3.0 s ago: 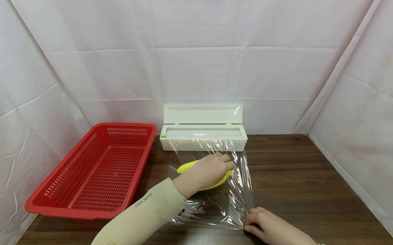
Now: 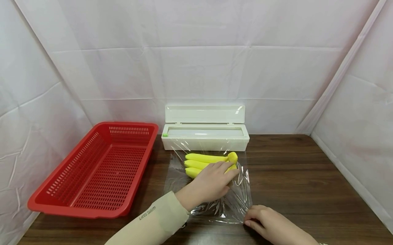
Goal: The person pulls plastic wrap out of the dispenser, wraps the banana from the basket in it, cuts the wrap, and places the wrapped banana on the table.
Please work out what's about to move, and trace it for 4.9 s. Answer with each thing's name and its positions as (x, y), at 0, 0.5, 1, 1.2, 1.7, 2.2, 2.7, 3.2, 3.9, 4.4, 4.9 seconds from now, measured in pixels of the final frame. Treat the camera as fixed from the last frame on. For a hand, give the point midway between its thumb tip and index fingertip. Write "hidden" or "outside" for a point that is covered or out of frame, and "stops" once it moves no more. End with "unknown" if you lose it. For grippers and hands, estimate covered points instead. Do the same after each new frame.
left hand: (238, 176) (234, 179) (230, 180) (229, 181) (225, 182) (218, 184) (209, 187) (205, 189) (196, 199) (185, 209) (179, 211)

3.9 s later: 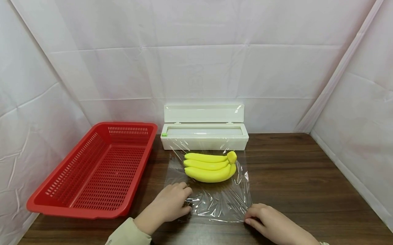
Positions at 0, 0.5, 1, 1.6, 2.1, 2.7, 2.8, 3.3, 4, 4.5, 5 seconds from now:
clear plastic wrap sheet: (209, 185) (209, 185) (210, 185) (209, 184) (209, 183) (209, 181) (209, 180) (209, 177) (210, 172) (210, 169) (210, 168)
left hand: (195, 199) (185, 208) (178, 211) (178, 208) (177, 205) (177, 197) (176, 196) (177, 191) (180, 175) (181, 166) (184, 159)
right hand: (247, 218) (247, 218) (247, 218) (248, 217) (252, 211) (254, 205) (254, 204) (255, 198) (256, 180) (255, 169) (254, 163)

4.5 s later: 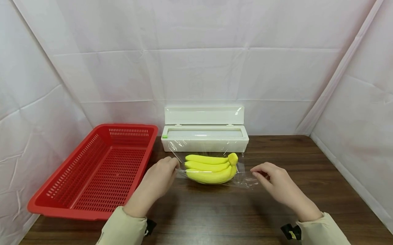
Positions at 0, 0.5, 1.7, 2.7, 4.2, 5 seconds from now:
left hand: (182, 167) (184, 161) (186, 161) (186, 161) (199, 162) (205, 168)
right hand: (255, 171) (254, 165) (249, 164) (253, 162) (243, 161) (237, 166)

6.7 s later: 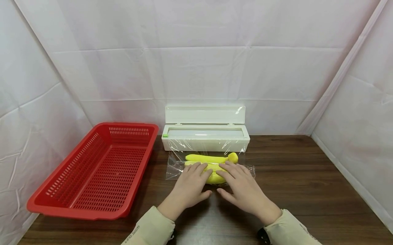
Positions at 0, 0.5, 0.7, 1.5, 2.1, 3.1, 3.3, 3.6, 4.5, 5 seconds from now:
clear plastic wrap sheet: (211, 169) (211, 168) (211, 168) (211, 166) (210, 162) (210, 160) (211, 160) (210, 160) stops
left hand: (216, 179) (215, 177) (213, 176) (211, 169) (211, 169) (210, 166) (211, 166) (211, 166) (208, 164) (208, 169)
right hand: (222, 178) (217, 180) (218, 180) (218, 176) (217, 171) (217, 167) (218, 167) (220, 165) (217, 165) (217, 169)

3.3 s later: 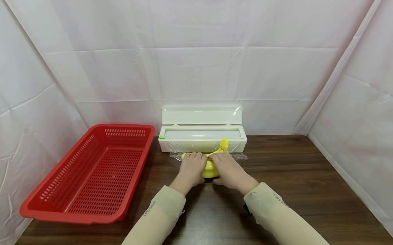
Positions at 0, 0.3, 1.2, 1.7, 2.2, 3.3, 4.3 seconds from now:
yellow banana bunch: (208, 164) (207, 164) (206, 164) (207, 168) (207, 170) (208, 176) (209, 177)
clear plastic wrap sheet: (208, 161) (207, 161) (206, 161) (207, 163) (207, 166) (208, 170) (208, 170)
left hand: (209, 167) (208, 167) (206, 165) (206, 170) (205, 173) (207, 177) (210, 173)
right hand: (216, 168) (217, 166) (215, 166) (215, 169) (214, 172) (217, 176) (217, 177)

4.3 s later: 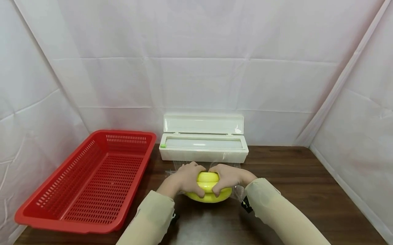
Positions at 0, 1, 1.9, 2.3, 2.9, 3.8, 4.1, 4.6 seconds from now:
yellow banana bunch: (209, 186) (210, 182) (210, 180) (209, 179) (207, 177) stops
clear plastic wrap sheet: (208, 180) (208, 177) (209, 175) (209, 175) (207, 173) stops
left hand: (210, 182) (211, 180) (211, 177) (211, 175) (208, 174) (208, 171) stops
right hand: (217, 187) (217, 182) (216, 178) (215, 177) (215, 175) (213, 173) stops

